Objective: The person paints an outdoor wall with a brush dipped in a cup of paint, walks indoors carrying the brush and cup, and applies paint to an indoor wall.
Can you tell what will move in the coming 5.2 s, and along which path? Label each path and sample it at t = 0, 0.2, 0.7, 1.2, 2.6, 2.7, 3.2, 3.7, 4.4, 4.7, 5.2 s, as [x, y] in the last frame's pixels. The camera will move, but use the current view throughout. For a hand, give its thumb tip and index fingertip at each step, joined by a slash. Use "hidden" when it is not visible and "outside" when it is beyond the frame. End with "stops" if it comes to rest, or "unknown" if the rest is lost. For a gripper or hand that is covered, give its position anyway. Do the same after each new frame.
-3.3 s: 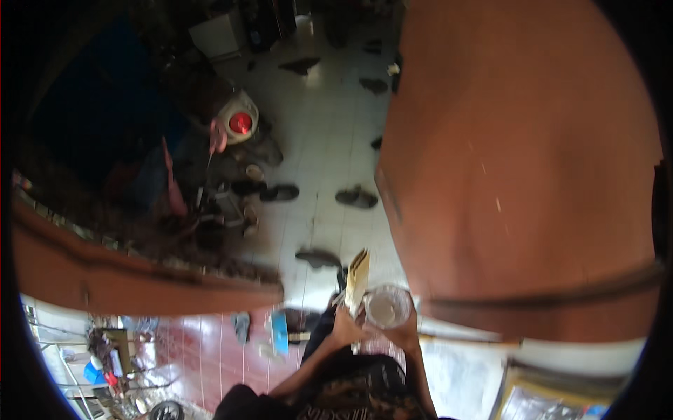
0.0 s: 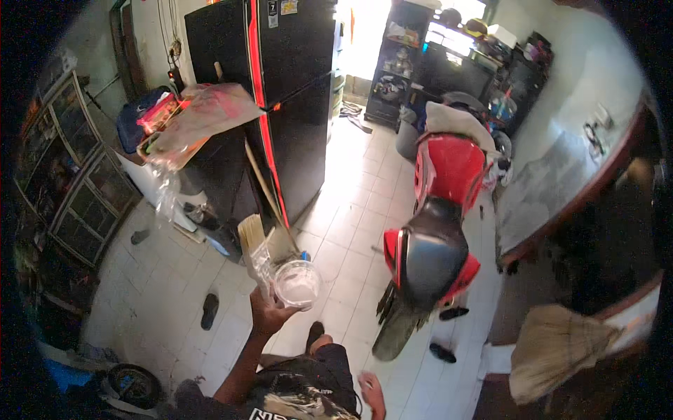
paintbrush: [257, 255] [297, 175] [371, 103] [364, 73] [356, 37] [351, 40] [363, 27] [363, 31] [388, 29] [405, 33] [445, 42]
clear plastic cup of white paint: [297, 283] [331, 202] [389, 115] [377, 79] [363, 40] [359, 43] [372, 32] [371, 36] [393, 37] [408, 40] [443, 47]
left hand: [314, 306]/[293, 281] [337, 221]/[319, 199] [390, 122]/[380, 114] [379, 82]/[372, 78] [366, 41]/[362, 42] [364, 44]/[360, 45] [373, 34]/[369, 31] [372, 36]/[366, 34] [392, 37]/[388, 33] [408, 41]/[406, 39] [441, 46]/[443, 45]
right hand: [361, 388]/[363, 382] [360, 283]/[360, 277] [412, 221]/[413, 225] [405, 123]/[408, 126] [381, 51]/[382, 52] [385, 53]/[386, 54] [404, 64]/[404, 68] [402, 59]/[402, 61] [402, 61]/[406, 64] [422, 65]/[424, 69] [406, 81]/[403, 82]

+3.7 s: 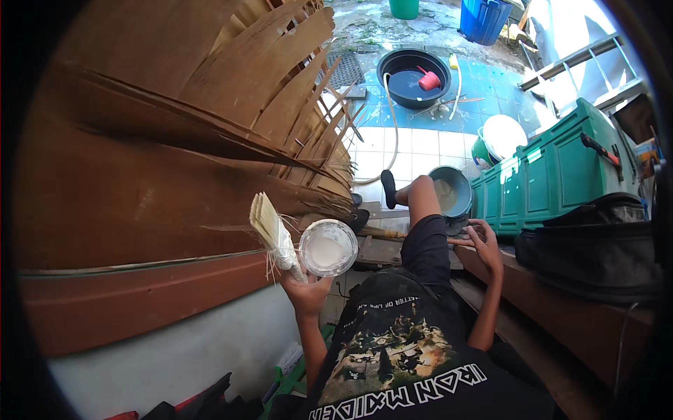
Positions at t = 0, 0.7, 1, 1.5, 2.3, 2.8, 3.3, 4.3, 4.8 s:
paintbrush: [278, 237] [365, 6] outside outside [626, 120] hidden hidden [621, 114] [611, 119]
clear plastic cup of white paint: [328, 248] [398, 34] [449, 23] [540, 20] [624, 127] [649, 149] [641, 121] [620, 127] [610, 131]
left hand: [330, 268]/[302, 249] [397, 42]/[370, 24] [451, 29]/[440, 15] [536, 22]/[537, 14] [619, 119]/[621, 121] [647, 148]/[647, 143] [643, 126]/[640, 117] [621, 129]/[619, 121] [611, 133]/[609, 126]
right hand: [468, 229]/[468, 222] [453, 126]/[464, 128] [505, 109]/[508, 117] [463, 156]/[456, 160] [575, 152]/[572, 156] [592, 206]/[588, 208] [616, 230]/[614, 233] [607, 172]/[608, 166] [603, 175]/[603, 168]

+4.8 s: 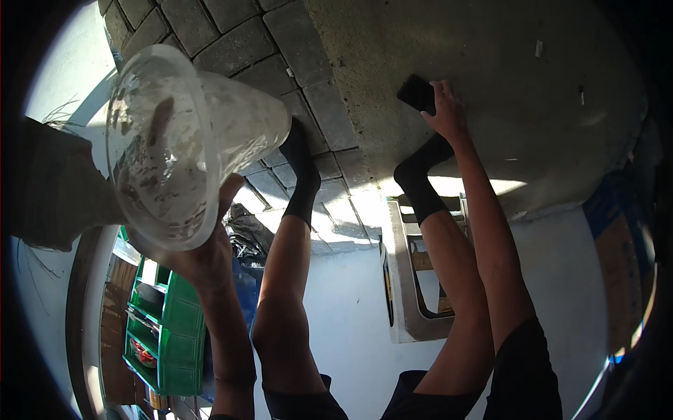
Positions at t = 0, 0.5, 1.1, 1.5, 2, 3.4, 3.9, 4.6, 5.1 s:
paintbrush: [65, 189] [62, 180] [64, 204] [53, 211] hidden hidden hidden hidden hidden
clear plastic cup of white paint: [189, 142] [176, 128] [181, 139] [203, 149] [501, 124] hidden hidden hidden hidden
black smartphone: [419, 94] [424, 95] [426, 97] [491, 125] [499, 167] [538, 206] stops
left hand: [194, 167]/[137, 149] [177, 166]/[120, 147] [264, 146]/[229, 125] [228, 163]/[205, 136] [495, 237]/[489, 95] unknown
right hand: [427, 111]/[436, 83] [425, 111]/[440, 86] [431, 116]/[444, 91] [479, 130]/[501, 135] [503, 170]/[507, 190] unknown

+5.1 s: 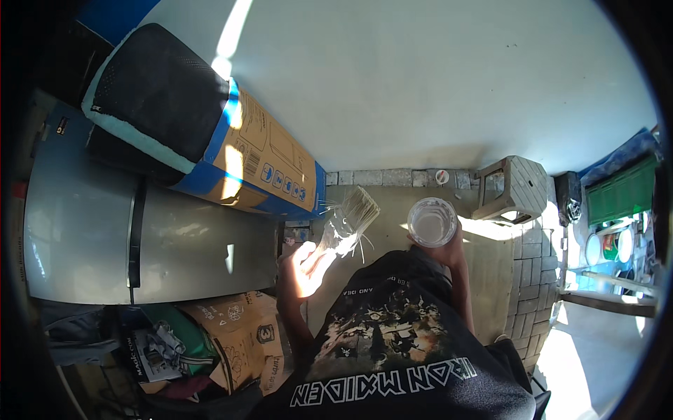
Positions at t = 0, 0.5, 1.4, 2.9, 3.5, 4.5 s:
paintbrush: [345, 225] [366, 214] [382, 206] [442, 221] [519, 197] [602, 252]
clear plastic cup of white paint: [432, 223] [437, 195] [434, 184] [492, 292] [537, 279] [584, 313]
left hand: [328, 256]/[317, 252] [360, 244]/[344, 244] [383, 236]/[368, 237] [424, 237]/[414, 231] [512, 215]/[500, 211] [601, 242]/[596, 239]
right hand: [413, 236]/[427, 212] [422, 215]/[430, 189] [426, 205]/[427, 173] [476, 289]/[502, 287] [525, 278]/[546, 272] [583, 298]/[588, 312]

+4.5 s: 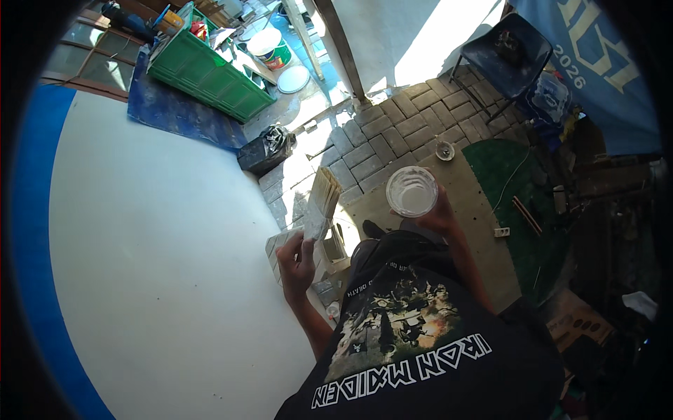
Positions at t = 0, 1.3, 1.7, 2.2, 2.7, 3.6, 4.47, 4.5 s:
paintbrush: [318, 210] [204, 78] [230, 31] outside outside [184, 22] [147, 52] [145, 55]
clear plastic cup of white paint: [412, 192] [268, 43] [273, 22] outside outside [200, 7] [171, 29] [169, 31]
left hand: [310, 236]/[310, 238] [203, 84]/[215, 87] [223, 37]/[227, 42] [233, 4]/[236, 6] outside [186, 19]/[188, 21] [150, 47]/[154, 46] [149, 51]/[152, 49]
right hand: [395, 213]/[405, 178] [263, 54]/[265, 39] [263, 31]/[273, 22] outside outside [200, 9]/[199, 9] [171, 32]/[171, 30] [169, 33]/[169, 32]

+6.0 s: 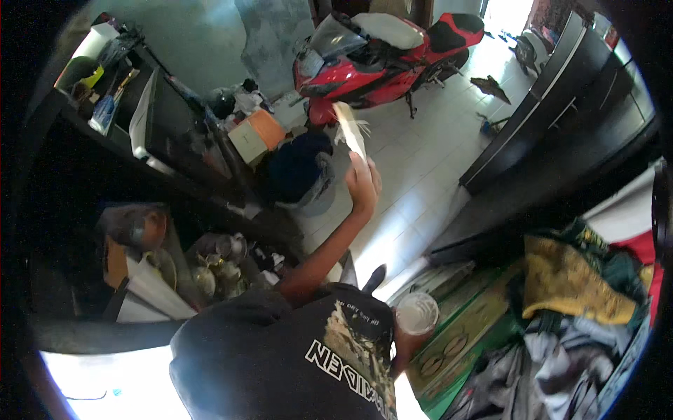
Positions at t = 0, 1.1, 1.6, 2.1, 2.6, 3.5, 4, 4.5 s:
paintbrush: [351, 134] [240, 163] [238, 141] [214, 88] [215, 103] [257, 26] [233, 37] [232, 70]
clear plastic cup of white paint: [416, 314] [397, 82] [331, 58] [341, 47] [335, 55] [367, 59] [313, 23] [290, 17]
left hand: [348, 155]/[368, 166] [246, 170]/[260, 174] [246, 143]/[259, 145] [224, 89]/[235, 92] [224, 104]/[232, 110] [255, 32]/[259, 37] [233, 40]/[232, 44] [230, 72]/[231, 76]
right hand: [391, 309]/[430, 301] [382, 95]/[394, 74] [325, 72]/[326, 56] [337, 58]/[336, 46] [331, 69]/[330, 55] [356, 69]/[369, 57] [311, 26]/[329, 21] [292, 13]/[297, 12]

